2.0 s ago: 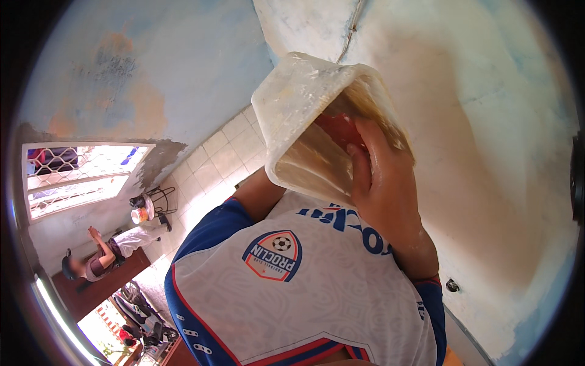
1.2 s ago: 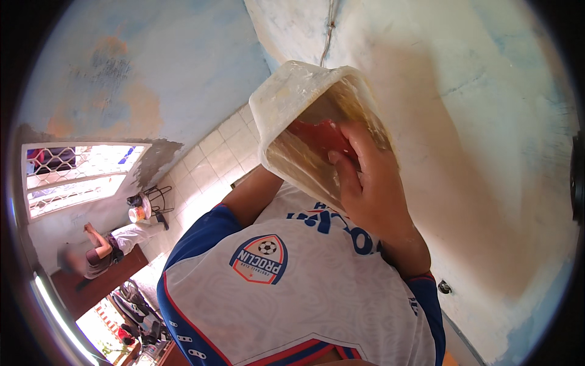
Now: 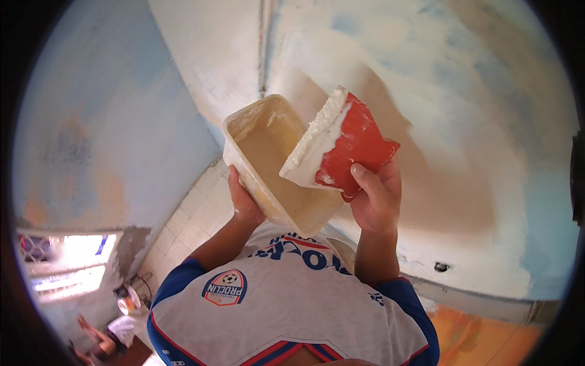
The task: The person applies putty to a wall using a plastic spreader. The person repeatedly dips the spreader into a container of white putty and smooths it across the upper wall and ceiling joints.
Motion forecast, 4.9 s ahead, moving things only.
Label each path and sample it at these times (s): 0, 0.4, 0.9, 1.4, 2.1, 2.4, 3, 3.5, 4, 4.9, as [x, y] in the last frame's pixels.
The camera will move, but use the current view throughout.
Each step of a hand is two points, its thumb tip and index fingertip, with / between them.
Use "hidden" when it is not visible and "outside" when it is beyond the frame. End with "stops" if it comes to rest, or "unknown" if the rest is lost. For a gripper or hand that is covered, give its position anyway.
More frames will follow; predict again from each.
translucent plastic putty tub: [277, 165] [311, 160] [315, 150] [308, 150] [321, 153] [316, 148] [313, 150] [306, 152] [310, 147] [299, 144]
red plastic spreader: [342, 145] [482, 195] hidden hidden hidden hidden hidden hidden hidden hidden
left hand: [229, 164]/[258, 148] [268, 165]/[297, 149] [283, 156]/[301, 151] [291, 154]/[302, 147] [300, 153]/[312, 146] [300, 154]/[311, 148] [283, 161]/[288, 151] [284, 159]/[285, 148] [290, 151]/[291, 141] [269, 149]/[278, 141]
right hand: [356, 161]/[370, 135] [491, 221]/[496, 192] unknown

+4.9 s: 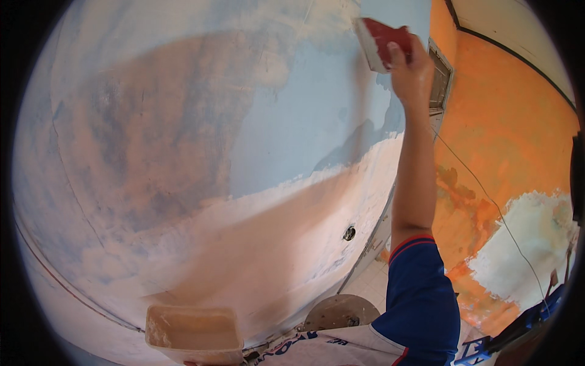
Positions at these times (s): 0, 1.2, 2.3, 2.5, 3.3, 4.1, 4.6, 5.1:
translucent plastic putty tub: [194, 334] [196, 330] [205, 326] [206, 326] [209, 326] [181, 335] [175, 334] [174, 333]
red plastic spreader: [382, 43] [387, 44] [373, 43] [386, 41] [344, 22] [373, 36] [354, 52] [355, 54]
left hand: [190, 358]/[187, 348] [185, 346]/[190, 337] [195, 349]/[195, 333] [199, 354]/[195, 333] [200, 356]/[196, 338] [170, 363]/[173, 338] [169, 355]/[173, 334] [167, 349]/[171, 331]
right hand: [394, 44]/[398, 35] [392, 46]/[396, 36] [387, 45]/[391, 35] [395, 43]/[398, 34] [352, 37]/[350, 17] [375, 58]/[369, 34] [363, 69]/[351, 44] [362, 71]/[349, 46]

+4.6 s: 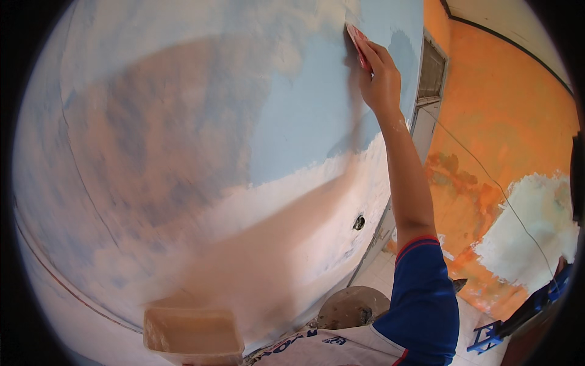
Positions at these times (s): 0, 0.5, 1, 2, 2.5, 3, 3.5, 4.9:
red plastic spreader: [359, 45] [360, 46] [360, 47] [363, 47] [367, 48] [364, 51] [359, 65] [353, 72]
left hand: [188, 357]/[190, 336] [185, 352]/[188, 333] [182, 358]/[186, 342] [176, 365]/[180, 344] outside/[186, 348] [176, 365]/[178, 344] [177, 364]/[181, 344] [184, 359]/[189, 335]
right hand: [368, 60]/[357, 37] [368, 62]/[355, 39] [373, 63]/[359, 44] [371, 62]/[358, 43] [376, 65]/[364, 44] [377, 64]/[363, 47] [368, 76]/[353, 57] [369, 86]/[362, 70]

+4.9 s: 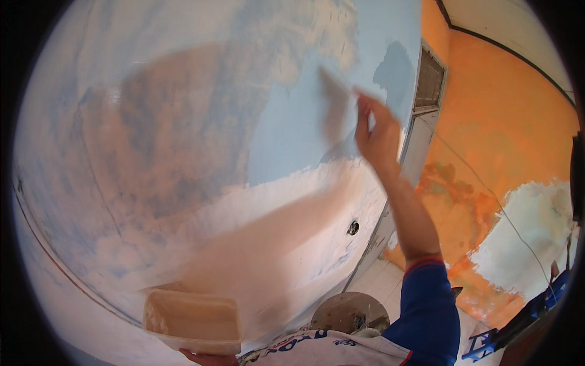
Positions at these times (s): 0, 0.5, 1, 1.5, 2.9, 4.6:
translucent plastic putty tub: [193, 321] [200, 321] [206, 319] [203, 321] [202, 328] [192, 328]
red plastic spreader: [347, 86] [331, 101] [332, 52] [354, 5] [313, 62] [309, 148]
left hand: [179, 350]/[185, 328] [186, 349]/[191, 329] [200, 348]/[196, 338] [195, 347]/[193, 337] [188, 352]/[190, 335] [176, 352]/[183, 334]
right hand: [362, 99]/[356, 84] [341, 111]/[332, 92] [339, 75]/[332, 52] [360, 20]/[355, 6] [331, 90]/[324, 67] [332, 162]/[322, 144]

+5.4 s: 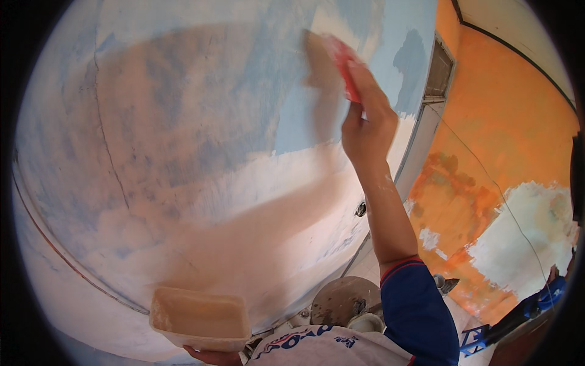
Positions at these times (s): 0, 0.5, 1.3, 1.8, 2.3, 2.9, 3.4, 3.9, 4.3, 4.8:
red plastic spreader: [344, 66] [351, 101] [337, 47] [363, 78] [294, 172] [298, 106] outside outside [271, 157] outside
left hand: [182, 346]/[189, 324] [183, 352]/[188, 333] [183, 351]/[188, 331] [183, 352]/[186, 333] [179, 347]/[183, 327] [176, 349]/[179, 328] [176, 351]/[177, 330] [181, 349]/[182, 328] [190, 349]/[189, 328] [195, 349]/[190, 329]
right hand: [352, 104]/[348, 73] [365, 127]/[358, 104] [356, 89]/[347, 64] [375, 99]/[370, 81] [320, 176]/[309, 162] [329, 123]/[310, 103] outside outside [296, 155]/[286, 148] [332, 8]/outside

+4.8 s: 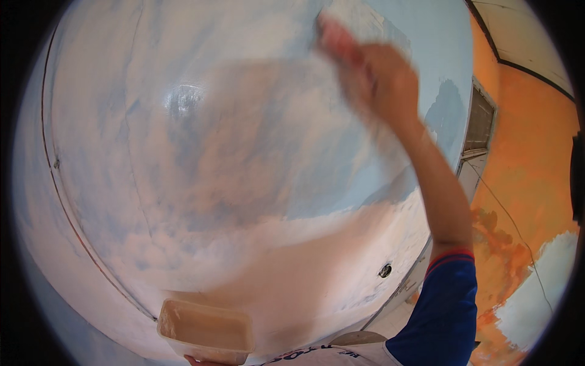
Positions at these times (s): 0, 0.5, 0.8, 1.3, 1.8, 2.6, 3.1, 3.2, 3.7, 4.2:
translucent plastic putty tub: [205, 331] [208, 325] [217, 324] [222, 325] [225, 324] [229, 325] [230, 320] [226, 322] [220, 320] [216, 327]
red plastic spreader: [340, 44] [416, 24] [306, 219] [347, 100] [342, 134] [302, 258] [379, 41] [333, 127] [405, 37] [347, 110]
left hand: [187, 355]/[191, 339] [192, 349]/[198, 329] [200, 346]/[198, 324] [200, 347]/[209, 323] [202, 347]/[211, 322] [205, 350]/[213, 327] [206, 348]/[211, 328] [205, 349]/[210, 328] [198, 346]/[204, 325] [195, 353]/[200, 332]
right hand: [350, 75]/[349, 56] [404, 23]/[405, 15] [329, 217]/[317, 211] [360, 135]/[355, 119] [363, 162]/[355, 148] [327, 256]/[313, 248] [385, 65]/[387, 55] [351, 155]/[344, 142] [399, 58]/[400, 47] [365, 136]/[354, 124]

